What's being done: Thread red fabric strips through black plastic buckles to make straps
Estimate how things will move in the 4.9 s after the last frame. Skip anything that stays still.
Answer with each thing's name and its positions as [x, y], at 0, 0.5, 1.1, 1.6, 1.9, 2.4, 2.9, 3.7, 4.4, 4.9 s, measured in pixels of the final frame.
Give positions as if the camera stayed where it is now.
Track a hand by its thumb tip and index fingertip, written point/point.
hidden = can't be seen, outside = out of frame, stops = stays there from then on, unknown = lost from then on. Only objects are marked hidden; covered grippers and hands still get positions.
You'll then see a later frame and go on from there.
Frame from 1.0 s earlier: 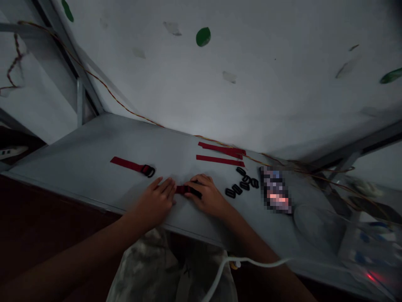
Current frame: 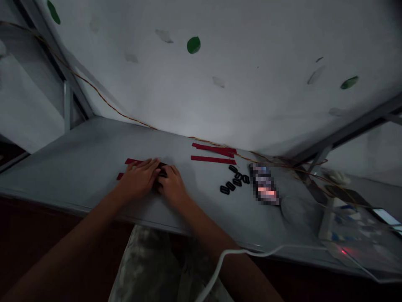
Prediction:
red strap with black buckles: [143, 164] [150, 161] [153, 159] stops
red strap with black buckles: [144, 178] [150, 168] [153, 166] stops
red fabric strip: [214, 159] [214, 159] [214, 159] [215, 158] [206, 166] [193, 174] [194, 173] [195, 172] [204, 179] [194, 185]
black plastic buckle: [233, 169] [233, 169] [233, 169] [233, 169] [234, 168] [235, 167] [232, 160] [231, 161] [229, 172] [230, 180]
left hand: [157, 172]/[160, 162] [164, 177]/[166, 159] [219, 203]/[223, 193] [212, 165]/[216, 161] [216, 168]/[220, 159] [214, 165]/[215, 166] [216, 164]/[213, 170] [219, 167]/[214, 172] [210, 176]/[209, 176] [218, 200]/[222, 193]
right hand: [154, 182]/[153, 179] [221, 194]/[217, 187] [232, 187]/[228, 180] [227, 161]/[231, 158] [222, 160]/[223, 159] [235, 167]/[234, 164] [228, 159]/[223, 160] [223, 163]/[221, 168] [222, 171]/[221, 174] [223, 193]/[219, 195]

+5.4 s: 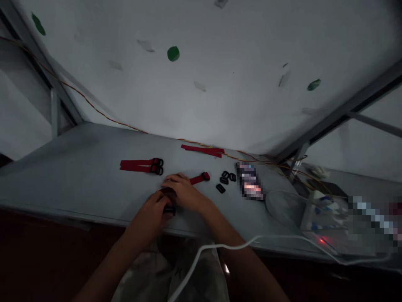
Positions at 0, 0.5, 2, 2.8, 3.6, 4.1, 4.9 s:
red fabric strip: [190, 182] [189, 184] [184, 185] [180, 188] [179, 187] [172, 190] [147, 195]
black plastic buckle: [206, 176] [206, 176] hidden hidden [182, 178] [166, 177] [177, 185]
black plastic buckle: [168, 209] [157, 185] [175, 185] [177, 185] [176, 187] [167, 189] hidden
left hand: [167, 212]/[172, 207] [158, 184]/[156, 183] [179, 186]/[178, 189] [177, 187]/[179, 186] [176, 186]/[179, 189] [167, 189]/[167, 191] [126, 195]/[125, 198]
right hand: [169, 192]/[162, 187] [171, 186]/[170, 185] [185, 180]/[185, 173] [184, 188]/[181, 187] [181, 185]/[180, 191] [169, 200]/[166, 188] [168, 199]/[163, 187]

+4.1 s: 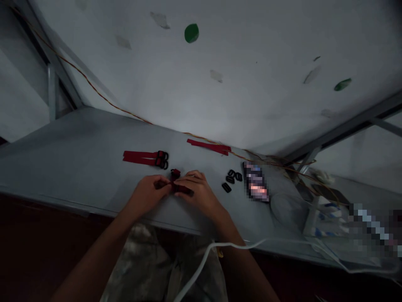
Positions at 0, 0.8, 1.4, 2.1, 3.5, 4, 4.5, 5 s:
red fabric strip: [178, 186] [151, 189] [163, 187] [175, 185] [175, 183] [177, 185] [181, 183] [174, 182]
black plastic buckle: [175, 174] [185, 182] [192, 188] hidden hidden hidden hidden hidden
left hand: [173, 185]/[172, 187] [130, 188]/[128, 191] [179, 192]/[185, 183] [177, 185]/[181, 180] [174, 187]/[177, 184] [177, 188]/[181, 187] [179, 188]/[176, 179] [172, 185]/[175, 183]
right hand: [175, 196]/[172, 184] [174, 195]/[169, 182] [198, 194]/[194, 184] [185, 184]/[185, 182] [182, 182]/[184, 181] [185, 180]/[183, 184] [189, 179]/[187, 183] [182, 183]/[178, 178]

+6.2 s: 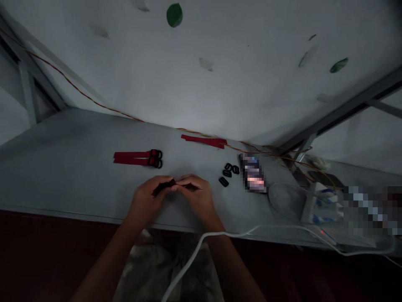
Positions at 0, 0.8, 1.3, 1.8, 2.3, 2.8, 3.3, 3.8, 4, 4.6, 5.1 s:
red fabric strip: [170, 185] [167, 183] [172, 189] [170, 201] [171, 183] [138, 181] [133, 180] [133, 176] [137, 174] [136, 171] [140, 170]
black plastic buckle: hidden hidden hidden hidden hidden [152, 182] hidden hidden hidden hidden [155, 173]
black plastic buckle: hidden hidden hidden hidden hidden [162, 185] [156, 184] [158, 181] [158, 180] [159, 176] [161, 175]
left hand: [170, 186]/[172, 179] [168, 185]/[171, 180] [172, 191]/[177, 184] [171, 194]/[177, 190] [169, 189]/[174, 181] [128, 189]/[141, 174] [139, 180]/[147, 169] [140, 178]/[147, 173] [142, 179]/[150, 171] [154, 177]/[163, 172] [218, 149]/[219, 149]
right hand: [173, 187]/[175, 185] [174, 188]/[169, 182] [174, 190]/[173, 187] [179, 192]/[176, 188] [176, 181]/[172, 178] [147, 190]/[147, 175] [144, 187]/[145, 175] [145, 183]/[146, 174] [149, 183]/[151, 170] [222, 185]/[216, 179] [230, 185]/[226, 178]

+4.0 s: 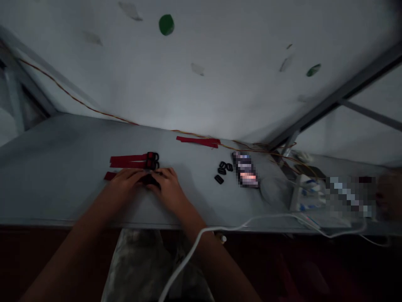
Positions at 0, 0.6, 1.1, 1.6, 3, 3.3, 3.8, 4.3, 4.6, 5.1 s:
red fabric strip: [197, 142] [197, 142] [196, 141] [183, 163] [189, 160] [191, 158] [198, 162] [198, 167] stops
black plastic buckle: [223, 164] [223, 164] [223, 164] [222, 163] [216, 148] [216, 151] [215, 157] [215, 164] stops
left hand: [140, 182]/[148, 173] [152, 179]/[161, 173] [212, 148]/[213, 148] [204, 161]/[204, 159] [208, 147]/[206, 151] [211, 148]/[207, 152] [215, 156]/[212, 160] [213, 165]/[210, 169] [212, 166]/[210, 168] [214, 163]/[208, 163]
right hand: [147, 185]/[148, 172] [218, 183]/[212, 177] [225, 182]/[221, 175] [221, 164]/[219, 161] [217, 148]/[215, 143] [217, 149]/[216, 146] [218, 155]/[213, 149] [216, 160]/[213, 159] stops

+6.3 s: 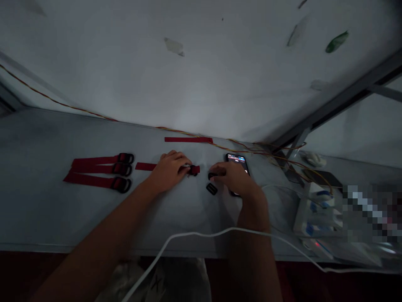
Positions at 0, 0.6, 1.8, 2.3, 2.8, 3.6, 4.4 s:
red fabric strip: [167, 168] [171, 169] [187, 154] [188, 155] [191, 159] [197, 160] [189, 166]
black plastic buckle: [212, 175] [175, 147] [177, 147] [180, 151] [184, 155] [186, 163] [186, 165]
left hand: [188, 169]/[191, 166] [181, 149]/[179, 142] [176, 144]/[176, 146] [181, 149]/[180, 151] [185, 153]/[183, 156] [188, 160]/[186, 164] [187, 163]/[186, 164]
right hand: [213, 180]/[210, 173] [187, 159]/[187, 151] [190, 153]/[185, 152] [190, 153]/[188, 155] [191, 156]/[188, 159] [205, 145]/[205, 146] [190, 162]/[189, 164]

